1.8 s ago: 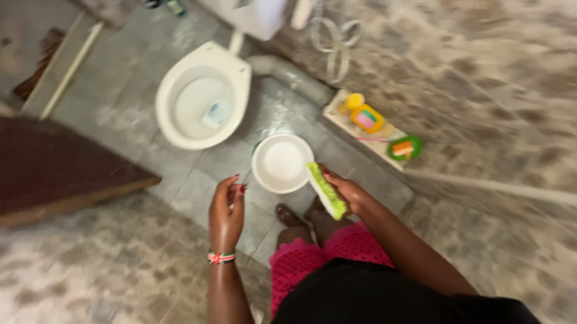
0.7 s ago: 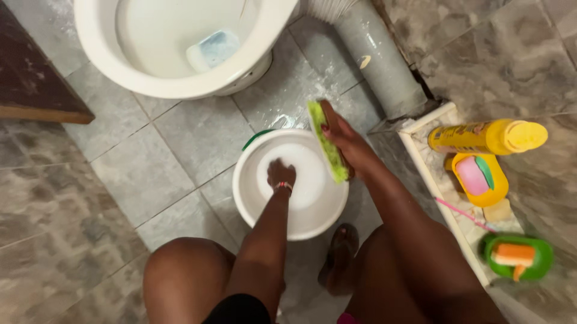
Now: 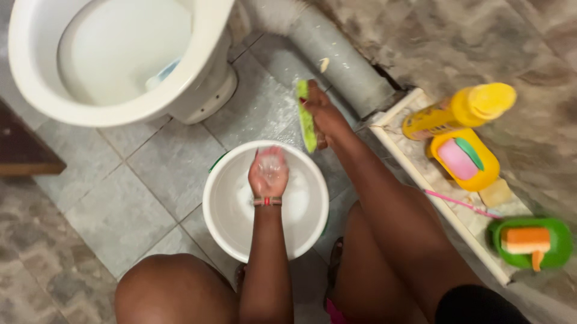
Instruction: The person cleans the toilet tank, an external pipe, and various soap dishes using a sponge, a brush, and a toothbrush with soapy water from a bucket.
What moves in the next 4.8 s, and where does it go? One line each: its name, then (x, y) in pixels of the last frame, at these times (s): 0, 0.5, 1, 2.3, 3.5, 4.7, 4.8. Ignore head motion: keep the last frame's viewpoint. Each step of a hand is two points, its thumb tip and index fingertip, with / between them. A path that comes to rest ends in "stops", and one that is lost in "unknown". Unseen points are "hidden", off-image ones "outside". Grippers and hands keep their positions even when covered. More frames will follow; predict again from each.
brown scrub brush with green bristles: (310, 116) (327, 114) (260, 196) (325, 92) (319, 61) (288, 39) (347, 89)
left hand: (258, 152)/(268, 148) (325, 101)/(325, 89) (262, 212)/(254, 195) (322, 100)/(334, 77) (329, 85)/(342, 59) (318, 74)/(326, 44) (330, 88)/(336, 59)
right hand: (299, 103)/(304, 87) (324, 106)/(336, 91) (271, 158)/(276, 131) (367, 112)/(374, 84) (374, 120)/(386, 86) (371, 119)/(383, 85) (373, 114)/(384, 85)

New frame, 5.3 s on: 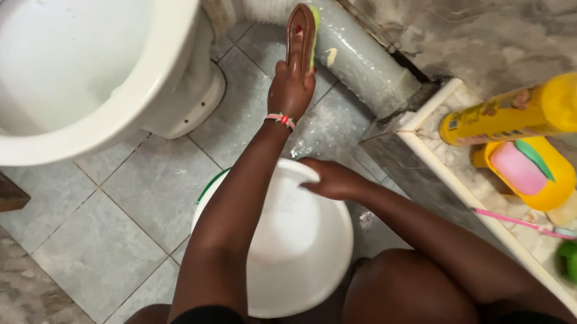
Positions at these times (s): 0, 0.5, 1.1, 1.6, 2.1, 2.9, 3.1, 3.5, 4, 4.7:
brown scrub brush with green bristles: (301, 45) (302, 75) (288, 40) (278, 39) (314, 43) (345, 66) (299, 36) (322, 74) (317, 84) (301, 68)
white bucket with green handle: (272, 238) (195, 233) (160, 207) stops
left hand: (312, 71)/(295, 33) (306, 108)/(296, 61) (302, 59)/(271, 35) (301, 48)/(285, 36) (324, 57)/(318, 46) (332, 61)/(323, 49) (311, 50)/(288, 30) (329, 60)/(307, 46) (303, 61)/(312, 63) (293, 65)/(304, 67)
right hand: (300, 188)/(295, 173) (236, 177)/(232, 168) (381, 72)/(372, 61) (399, 76)/(390, 62) (401, 68)/(388, 58) (399, 67)/(390, 51) (397, 80)/(394, 60) (393, 71)/(386, 52) (390, 72)/(383, 48) (395, 70)/(388, 51)

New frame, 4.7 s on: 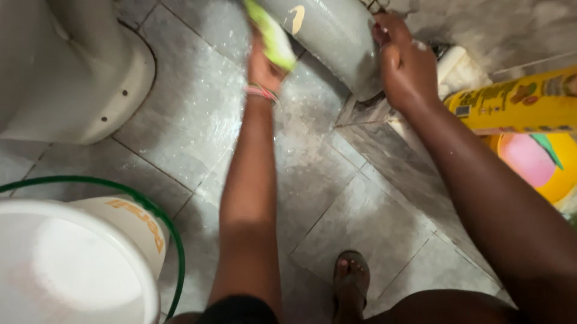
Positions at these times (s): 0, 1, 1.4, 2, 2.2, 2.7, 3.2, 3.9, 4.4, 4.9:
brown scrub brush with green bristles: (269, 36) (349, 108) (353, 104) (383, 51) (388, 75) outside outside outside (278, 37) (312, 128)
left hand: (258, 31)/(272, 35) (344, 131)/(353, 99) (348, 120)/(360, 91) (374, 81)/(380, 46) (381, 100)/(396, 61) outside outside outside (285, 48)/(239, 11) (309, 145)/(309, 114)
right hand: (392, 45)/(383, 17) (426, 84)/(440, 65) (424, 89)/(441, 64) (446, 99)/(447, 70) (451, 98)/(455, 67) (375, 103)/(377, 53) (368, 91)/(380, 33) (384, 103)/(399, 67) (362, 111)/(360, 87) (373, 225)/(363, 206)

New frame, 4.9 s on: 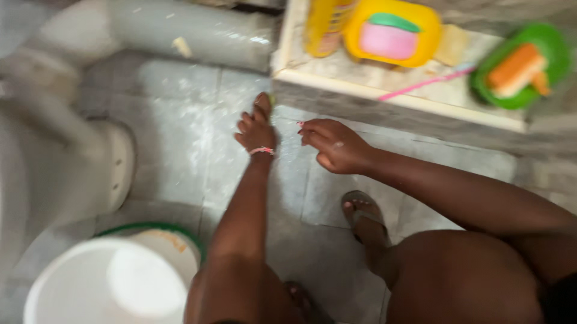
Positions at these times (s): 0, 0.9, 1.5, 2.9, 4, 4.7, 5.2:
pink toothbrush: (427, 83) (259, 141) (167, 263) (231, 2) hidden (189, 2) (153, 11)
left hand: (270, 127)/(254, 104) (271, 124)/(281, 102) (171, 242)/(176, 237) (210, 2)/(210, 4) outside (169, 31)/(164, 20) (166, 58)/(160, 21)
right hand: (327, 150)/(308, 140) (256, 184)/(251, 192) (165, 265)/(161, 256) (261, 83)/(260, 68) (259, 89)/(260, 72) (258, 87)/(258, 67) (260, 88)/(259, 66)

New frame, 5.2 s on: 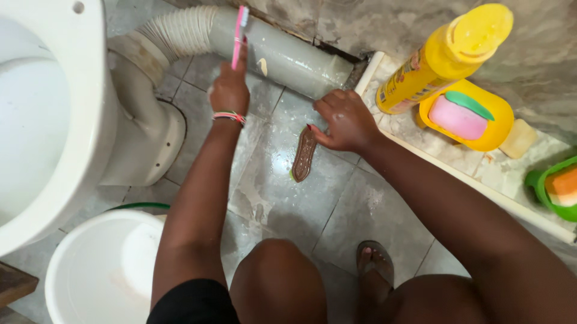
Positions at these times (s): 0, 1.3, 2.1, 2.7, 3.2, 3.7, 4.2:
pink toothbrush: (239, 40) (238, 55) (241, 76) (229, 70) (230, 72) (259, 84) (277, 96)
left hand: (236, 78)/(241, 47) (235, 87)/(228, 65) (253, 89)/(234, 77) (253, 87)/(229, 74) (253, 90)/(231, 79) (271, 98)/(256, 86) (292, 105)/(291, 98)
right hand: (313, 131)/(319, 110) (311, 122)/(310, 100) (312, 119)/(309, 98) (309, 118)/(307, 99) (311, 118)/(309, 98) (314, 116)/(310, 97) (354, 103)/(338, 83)

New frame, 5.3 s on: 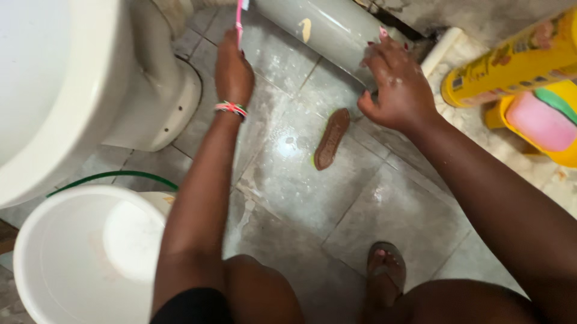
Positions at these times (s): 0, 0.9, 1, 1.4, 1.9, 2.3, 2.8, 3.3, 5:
pink toothbrush: (240, 20) (232, 0) outside (230, 27) (222, 6) (218, 7) (213, 8) (215, 20) (209, 77)
left hand: (236, 47)/(233, 18) (230, 50)/(228, 13) (231, 38)/(229, 1) (224, 72)/(224, 39) (223, 50)/(220, 12) (221, 20)/outside (218, 49)/(208, 13) (218, 70)/(214, 36) (209, 97)/(204, 72)
right hand: (368, 94)/(368, 62) (293, 39)/outside (303, 30)/outside (301, 32)/outside (298, 37)/outside (294, 38)/outside (295, 35)/outside (303, 33)/outside unknown

